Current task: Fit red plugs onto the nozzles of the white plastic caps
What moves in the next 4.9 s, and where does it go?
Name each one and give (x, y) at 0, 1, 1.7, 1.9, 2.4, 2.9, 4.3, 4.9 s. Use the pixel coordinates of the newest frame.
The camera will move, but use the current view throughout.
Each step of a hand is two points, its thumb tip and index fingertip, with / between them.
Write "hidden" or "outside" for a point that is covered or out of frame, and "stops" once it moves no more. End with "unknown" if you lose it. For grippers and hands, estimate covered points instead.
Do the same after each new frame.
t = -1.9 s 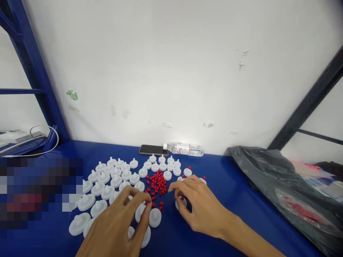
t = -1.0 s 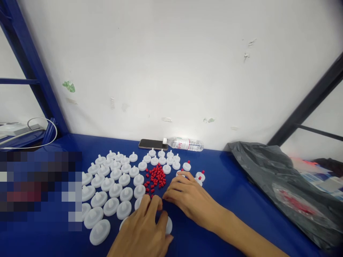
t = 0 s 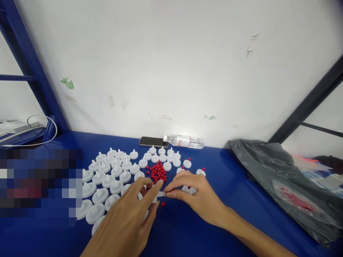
white plastic nozzle cap: (154, 196) (162, 199) (173, 172) stops
white plastic nozzle cap: (145, 219) (145, 219) (146, 218) (149, 219) (150, 209) (157, 212) (163, 215) (175, 189)
small red plug: (165, 193) hidden hidden (175, 167) stops
small red plug: (163, 204) (163, 204) (163, 204) (165, 209) (169, 194) (166, 210) hidden (176, 184)
left hand: (150, 197)/(162, 182) (172, 216)/(171, 194) (139, 218)/(147, 213) (142, 220)/(150, 216) (149, 204)/(156, 194) (157, 208)/(167, 187) (184, 227)/(187, 210) unknown
right hand: (167, 193)/(164, 192) (169, 212)/(161, 217) (169, 195)/(165, 186) (166, 209)/(166, 212) (167, 198)/(167, 194) (164, 213)/(163, 212) (167, 224)/(163, 228) (177, 173)/(174, 163)

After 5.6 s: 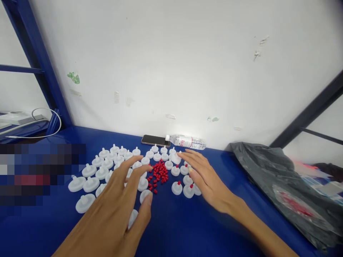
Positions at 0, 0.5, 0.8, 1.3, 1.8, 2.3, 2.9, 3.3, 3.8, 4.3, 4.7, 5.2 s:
white plastic nozzle cap: (176, 158) (145, 183) (146, 182) (147, 187) (154, 187) (156, 188) (167, 196) (164, 203) (182, 168) (179, 178) stops
small red plug: hidden hidden (156, 187) (164, 193) (167, 189) (169, 190) (171, 201) (179, 181) (185, 164) (182, 172) stops
left hand: (146, 197)/(149, 165) (152, 189)/(148, 175) (151, 186)/(150, 173) (146, 186)/(156, 183) (149, 189)/(161, 186) (151, 191)/(164, 187) (171, 202)/(176, 186) (171, 209)/(180, 196) (155, 190)/(159, 180) (145, 185)/(146, 180) (131, 187)/(138, 176) (143, 187)/(151, 167)
right hand: (187, 173)/(178, 157) (172, 206)/(160, 186) (167, 202)/(155, 191) (168, 195)/(164, 196) (172, 190)/(168, 191) (173, 189)/(166, 191) (172, 200)/(168, 201) (169, 210)/(167, 211) (185, 169)/(184, 167) (181, 174)/(180, 174) (182, 172)/(181, 172) (179, 149)/(174, 151)

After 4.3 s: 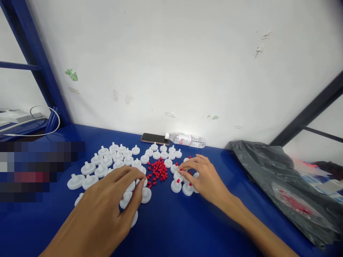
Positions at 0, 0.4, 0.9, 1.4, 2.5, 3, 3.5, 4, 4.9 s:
white plastic nozzle cap: (178, 153) (178, 153) (178, 153) (179, 152) (139, 180) (145, 184) (146, 176) (148, 186) (180, 156)
small red plug: hidden hidden hidden hidden hidden (157, 178) hidden hidden (181, 151)
left hand: (144, 183)/(145, 178) (129, 185)/(137, 174) (142, 185)/(150, 165) (145, 181)/(150, 178) (148, 179)/(147, 169) (158, 190)/(154, 173) (157, 181)/(154, 165) (162, 192)/(163, 177) (145, 181)/(147, 182)
right hand: (180, 172)/(179, 172) (181, 170)/(180, 170) (178, 147)/(174, 150) (182, 149)/(180, 151) (161, 177)/(161, 179) (156, 182)/(151, 172) (158, 182)/(154, 178) (152, 193)/(148, 189) (179, 153)/(179, 153)

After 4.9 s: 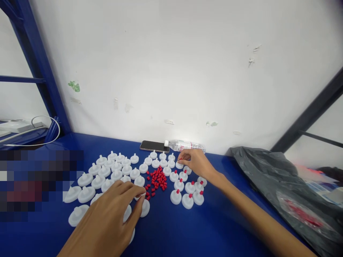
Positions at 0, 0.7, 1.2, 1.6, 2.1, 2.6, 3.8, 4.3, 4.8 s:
white plastic nozzle cap: (171, 163) (169, 165) (143, 185) (145, 187) (145, 188) (143, 188) (147, 196) (188, 158) hidden
small red plug: hidden hidden hidden hidden hidden (156, 180) hidden (190, 154) hidden
left hand: (143, 193)/(146, 193) (149, 192)/(149, 174) (149, 192)/(149, 172) (150, 192)/(149, 174) (149, 193)/(149, 175) (143, 188)/(147, 173) (164, 211)/(163, 196) (146, 194)/(148, 192) (146, 191)/(148, 190)
right hand: (179, 161)/(179, 161) (170, 163)/(166, 160) (165, 181)/(166, 183) (166, 191)/(168, 190) (164, 187)/(166, 191) (158, 179)/(154, 182) (150, 205)/(147, 211) (188, 154)/(189, 155) (169, 169)/(168, 173)

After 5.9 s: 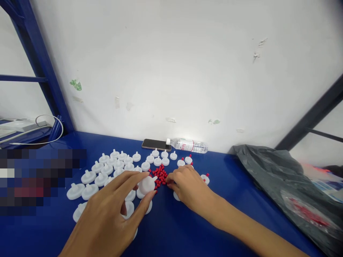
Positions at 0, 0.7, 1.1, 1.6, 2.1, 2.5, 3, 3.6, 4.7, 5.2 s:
white plastic nozzle cap: (147, 185) (149, 186) (150, 191) (157, 196) (201, 169) stops
white plastic nozzle cap: (174, 156) (174, 156) (174, 156) (174, 156) (174, 156) (174, 155) (145, 184) (143, 184) (150, 188) (154, 193)
small red plug: hidden (163, 177) (163, 184) (161, 193) (203, 164) stops
left hand: (151, 190)/(150, 174) (156, 189)/(155, 177) (161, 194)/(160, 175) (161, 196)/(157, 180) (150, 193)/(149, 203) (151, 193)/(152, 197) (152, 189)/(146, 165) (145, 186)/(148, 171) (162, 198)/(159, 177) (165, 196)/(159, 178)
right hand: (171, 184)/(169, 188) (159, 183)/(161, 179) (153, 198)/(151, 200) (157, 197)/(156, 197) (201, 168)/(203, 166) (174, 161)/(169, 154) (168, 189)/(139, 184) (165, 185)/(164, 192) (158, 196)/(152, 195) (158, 195)/(155, 195)

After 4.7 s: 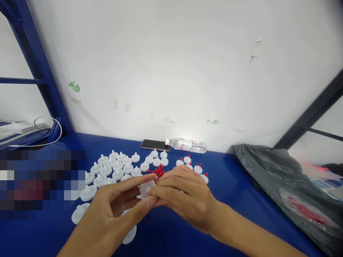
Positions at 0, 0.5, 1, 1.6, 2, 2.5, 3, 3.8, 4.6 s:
white plastic nozzle cap: (147, 188) (151, 193) (195, 162) (195, 163) (195, 163) (195, 163) (195, 163) (195, 163) hidden
white plastic nozzle cap: hidden hidden (144, 205) (151, 215) (149, 200) (144, 191) (142, 183) (145, 202) (194, 177)
small red plug: hidden hidden hidden hidden hidden (162, 180) (154, 178) hidden (196, 171)
left hand: (159, 198)/(157, 177) (163, 196)/(158, 178) (144, 200)/(148, 197) (147, 214)/(153, 208) (147, 202)/(153, 192) (141, 190)/(148, 180) (145, 187)/(148, 171) (170, 212)/(165, 192) unknown
right hand: (155, 196)/(150, 195) (155, 195)/(153, 195) (196, 160)/(197, 161) (167, 181)/(169, 181) (168, 181)/(170, 184) (164, 182)/(162, 186) (157, 181)/(148, 182) (149, 214)/(143, 213) (198, 175)/(196, 176)

